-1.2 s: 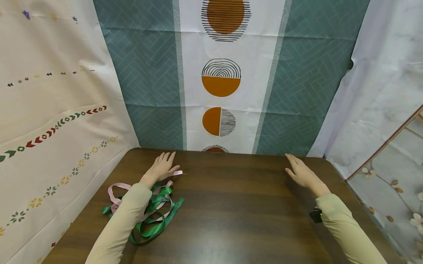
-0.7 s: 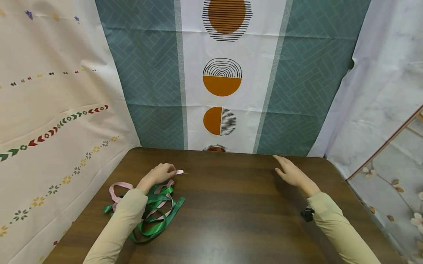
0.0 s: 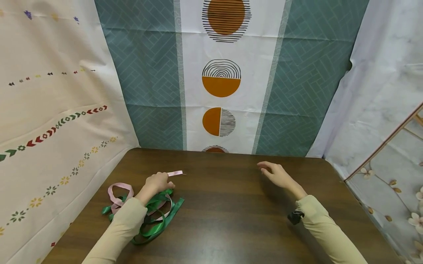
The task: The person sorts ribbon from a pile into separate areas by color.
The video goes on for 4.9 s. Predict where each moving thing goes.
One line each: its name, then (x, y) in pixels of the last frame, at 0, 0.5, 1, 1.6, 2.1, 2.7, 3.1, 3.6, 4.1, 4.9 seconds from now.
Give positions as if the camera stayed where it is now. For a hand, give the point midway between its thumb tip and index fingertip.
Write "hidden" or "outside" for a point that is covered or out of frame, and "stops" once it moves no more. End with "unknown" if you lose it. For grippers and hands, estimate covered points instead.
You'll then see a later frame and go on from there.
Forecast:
bright green satin ribbon: (165, 209) (166, 205) (162, 199) (198, 179) (220, 161) (230, 159) (233, 162) (236, 166) (242, 168) (243, 170)
pink satin ribbon: (151, 213) (151, 213) (148, 208) (172, 211) stops
left hand: (169, 188) (162, 194) (159, 184) (196, 176) (198, 160) (188, 160) (180, 163) (173, 164) (172, 169) (172, 164)
right hand: (257, 168) (239, 178) (218, 183) (196, 172) (225, 163) (262, 161) (280, 164) (293, 166) (309, 169) (314, 175)

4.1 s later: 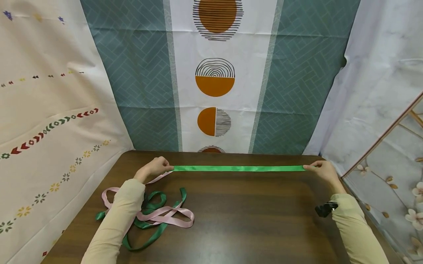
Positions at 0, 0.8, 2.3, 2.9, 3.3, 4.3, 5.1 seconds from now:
dark green satin ribbon: (177, 203) (177, 203) (177, 203) (177, 203) (177, 203) (189, 203) (196, 172)
left hand: (167, 172) (167, 166) (160, 175) (163, 172) (170, 174) (206, 195) (199, 176)
right hand: (305, 168) (311, 174) (302, 176) (304, 181) (299, 172) (226, 177) (244, 161)

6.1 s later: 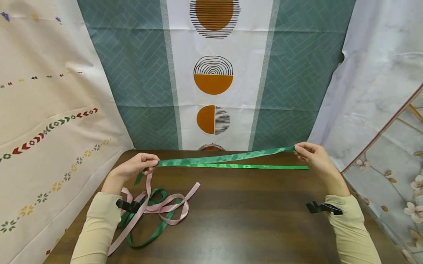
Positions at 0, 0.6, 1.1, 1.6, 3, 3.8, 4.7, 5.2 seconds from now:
dark green satin ribbon: (219, 158) (234, 169) (236, 173) (236, 169) stops
pink satin ribbon: (169, 207) (169, 207) (169, 207) (169, 207) (169, 207) (169, 207) (165, 213) (155, 219)
left hand: (154, 166) (166, 170) (171, 172) (170, 172) unknown
right hand: (293, 148) (300, 167) (299, 175) (301, 173) (297, 173) (291, 166) (237, 181) (216, 193)

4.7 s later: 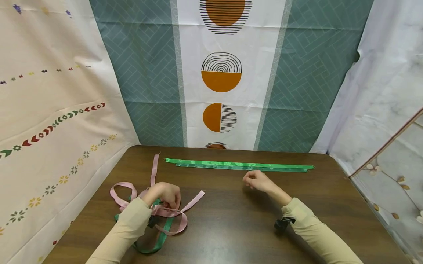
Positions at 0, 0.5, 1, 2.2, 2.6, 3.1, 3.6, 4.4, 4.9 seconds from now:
dark green satin ribbon: (166, 191) (166, 191) (166, 191) (167, 179) (187, 190) (204, 178) (221, 162) (232, 157) (239, 155)
pink satin ribbon: (171, 212) (162, 217) (152, 212) (165, 224) stops
left hand: (171, 211) (158, 208) (144, 184) (174, 162) (209, 175) (214, 152) (218, 173) (187, 171) (171, 168)
right hand: (242, 181) (221, 193) (215, 198) (206, 179) (206, 168) (218, 160) (243, 142) (279, 142) (293, 145)

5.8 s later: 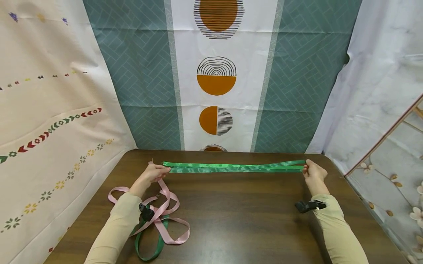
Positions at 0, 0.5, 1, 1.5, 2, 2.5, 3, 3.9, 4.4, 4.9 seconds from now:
left hand: (169, 171) (171, 174) (171, 175) (172, 175) (172, 173) (172, 172) (172, 173) (171, 172) (168, 171) (161, 181)
right hand: (305, 160) (303, 175) (303, 178) (302, 178) (302, 179) (303, 179) (303, 179) (303, 177) (291, 161) (259, 165)

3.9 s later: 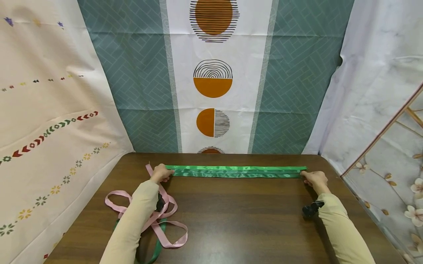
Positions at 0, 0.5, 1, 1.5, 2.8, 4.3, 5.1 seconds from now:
dark green satin ribbon: (153, 259) (153, 259) (153, 259) (153, 259) (143, 227) (212, 171) (225, 173)
left hand: (169, 175) (165, 173) (158, 183) (142, 217) (144, 204) (189, 171) (182, 176)
right hand: (300, 177) (288, 162) (256, 167) (241, 176) (206, 205) (234, 174) (263, 173)

